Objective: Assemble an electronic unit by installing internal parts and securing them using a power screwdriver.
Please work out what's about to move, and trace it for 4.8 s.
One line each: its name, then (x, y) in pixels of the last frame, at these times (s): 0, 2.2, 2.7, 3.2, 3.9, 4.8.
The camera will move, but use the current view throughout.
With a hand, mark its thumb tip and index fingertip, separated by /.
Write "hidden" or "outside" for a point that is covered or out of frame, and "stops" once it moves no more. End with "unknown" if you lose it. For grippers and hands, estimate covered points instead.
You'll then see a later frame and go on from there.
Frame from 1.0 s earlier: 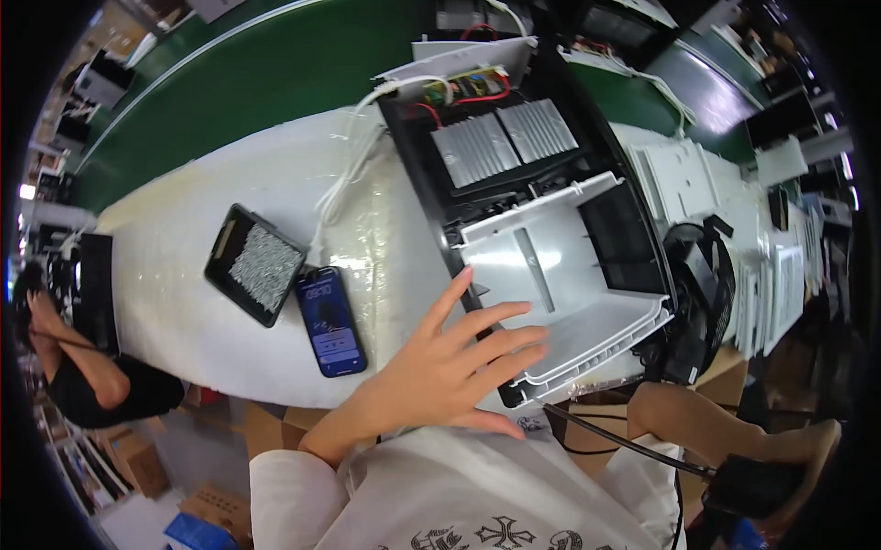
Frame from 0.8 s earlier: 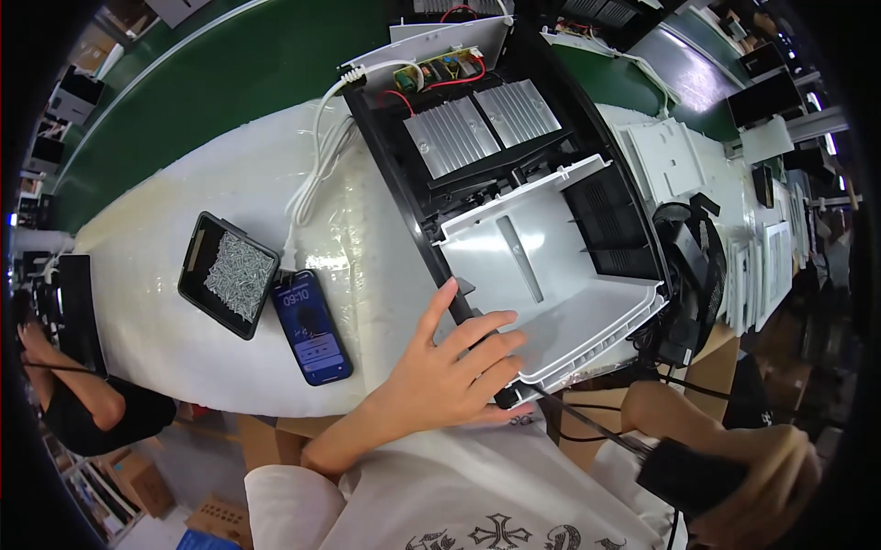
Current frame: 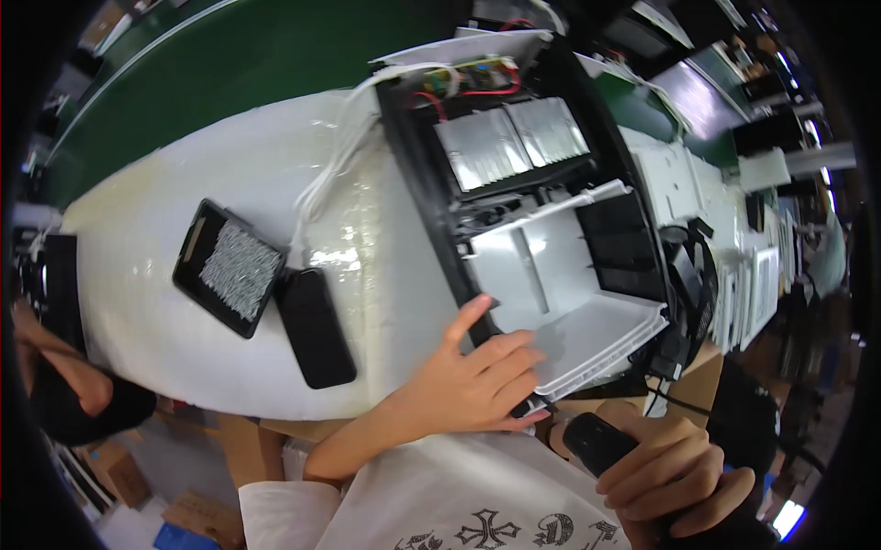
black power screwdriver: (647, 474) hidden hidden hidden (738, 493) (731, 479)
black and white appliance housing: (523, 220) (513, 232) (513, 232) (523, 245) (545, 250) (553, 247)
left hand: (541, 405)/(517, 375) (464, 403)/(469, 386) (547, 436)/(551, 369) (523, 396)/(529, 380) (514, 394)/(515, 384) (508, 393)/(511, 389)

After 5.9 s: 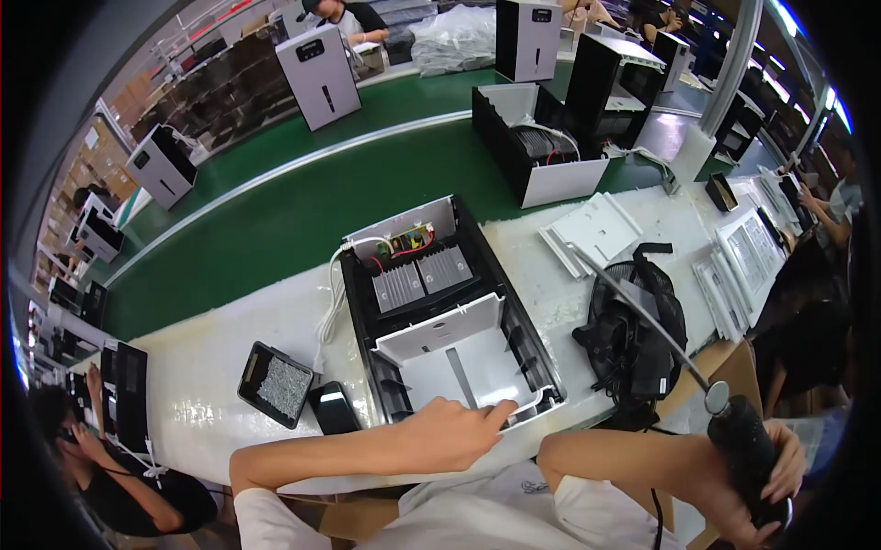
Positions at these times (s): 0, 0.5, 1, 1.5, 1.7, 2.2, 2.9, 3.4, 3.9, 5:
black power screwdriver: (746, 454) (743, 356) (738, 329) (743, 331) (737, 321) (728, 302) (644, 207) (510, 289) (511, 278) (511, 278)
black and white appliance housing: (443, 323) (335, 152) (286, 160) (314, 147) stops
black and white appliance housing: (537, 144) (537, 144) (537, 144) (554, 155) (555, 148) (504, 160) (417, 346) stops
bundled white power cord: hidden hidden hidden (570, 140) (572, 134) (519, 131) (407, 320) (392, 331) (626, 337) (586, 420)
left hand: (494, 439)/(500, 409) (295, 87)/(300, 97) (290, 132)/(282, 132) (542, 150)/(515, 132) (537, 141)/(516, 121) (472, 136)/(466, 103) (369, 420)/(349, 347) (383, 348)/(408, 334) (590, 429)/(612, 408) (487, 458)/(485, 450)

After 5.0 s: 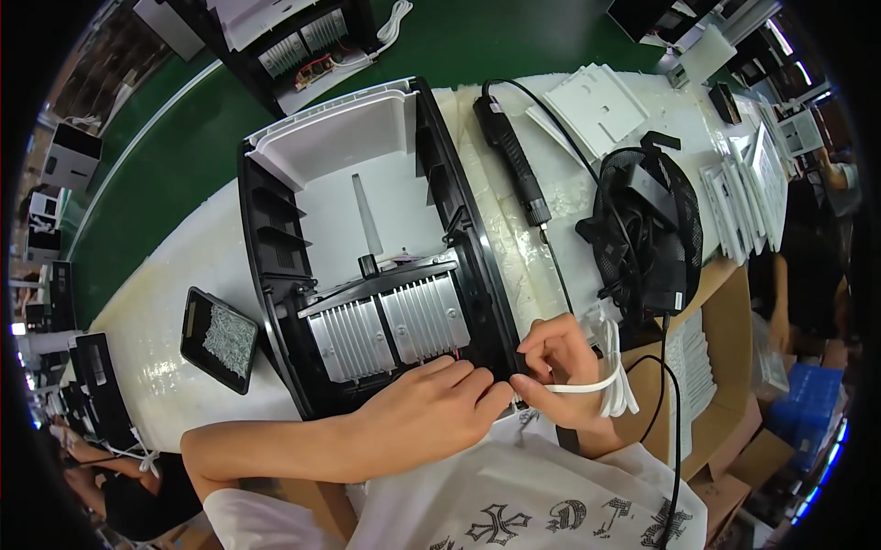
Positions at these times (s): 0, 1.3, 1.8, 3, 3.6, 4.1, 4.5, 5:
black and white appliance housing: (374, 261) (395, 267) (387, 268) (381, 283) (378, 277) (380, 267) (381, 262) (383, 258)
bundled white power cord: (610, 368) (586, 354) stops
white plastic divider panel: (596, 107) (601, 109) (682, 80) (558, 124) (343, 207) (344, 221) (344, 226) (331, 263)
left hand: (480, 411)/(477, 403) (361, 400)/(344, 390) (359, 392)/(350, 374) (323, 369)/(316, 340) (294, 302)/(249, 237) (301, 302)/(261, 241) (304, 304)/(283, 253) (301, 306)/(277, 247)
right hand: (511, 382)/(526, 348) (586, 108)/(600, 100) (740, 93)/(732, 73) (624, 230)/(586, 148) (472, 188)/(458, 170) (461, 193)/(457, 179) (464, 193)/(454, 183) (407, 241)/(382, 226)

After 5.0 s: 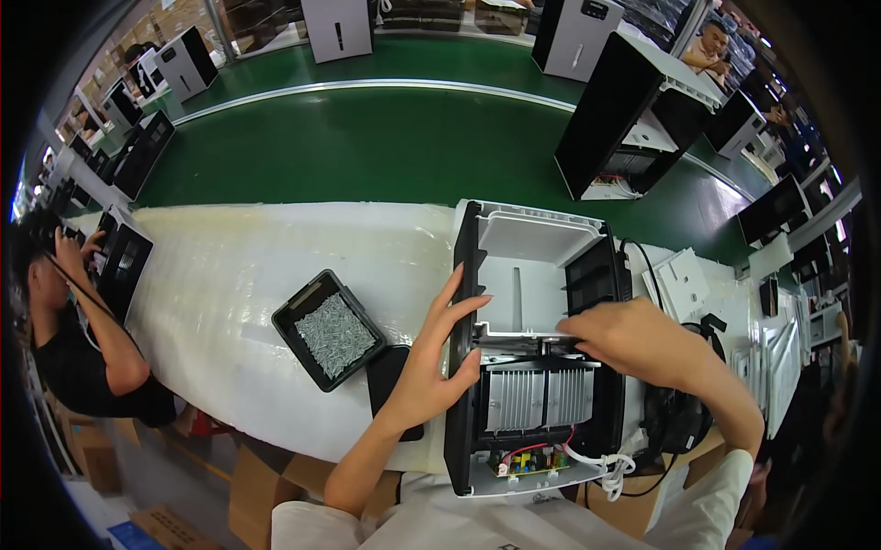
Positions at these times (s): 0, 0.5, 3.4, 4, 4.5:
black power screwdriver: (624, 272) (624, 272) hidden (718, 473) (708, 463)
black and white appliance housing: (537, 346) (557, 345) stops
white plastic divider panel: (530, 337) (564, 320) stops
left hand: (476, 356)/(490, 302) (454, 453)/(465, 438) (565, 463)/(569, 424) (336, 362)/(336, 354) (337, 359)/(339, 353)
right hand: (587, 346)/(575, 328) (642, 283)/(637, 253) unknown

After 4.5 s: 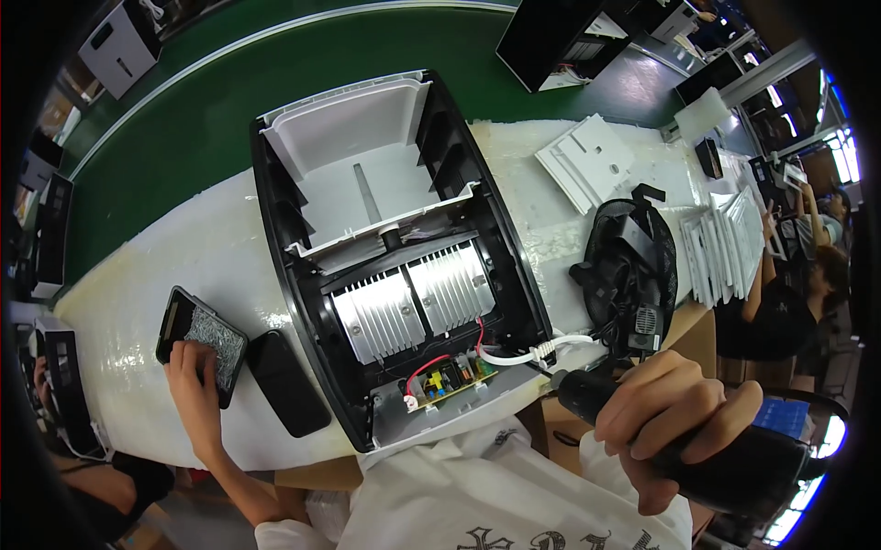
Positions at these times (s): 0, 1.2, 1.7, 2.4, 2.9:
black power screwdriver: (674, 433) (743, 428) (712, 503) (638, 484) (547, 507)
small silver screw: hidden hidden (362, 452) (378, 423) hidden
left hand: (209, 361)/(206, 355) (258, 441)/(264, 436) (337, 455)/(356, 439) (373, 405)/(386, 372) (369, 402)/(396, 390)
right hand: (628, 522)/(706, 435) (783, 502)/(805, 469) unknown

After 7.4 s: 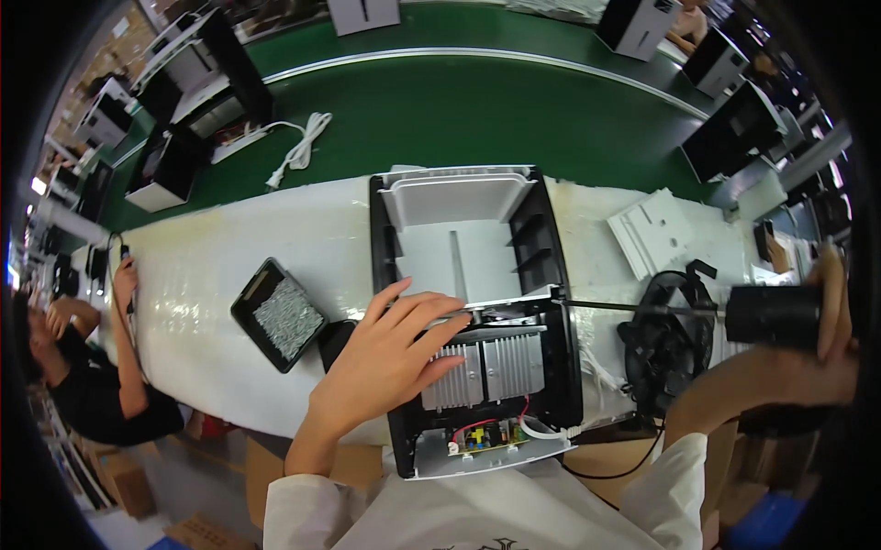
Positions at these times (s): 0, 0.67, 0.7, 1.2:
black power screwdriver: hidden (719, 245) (707, 242) (681, 249)

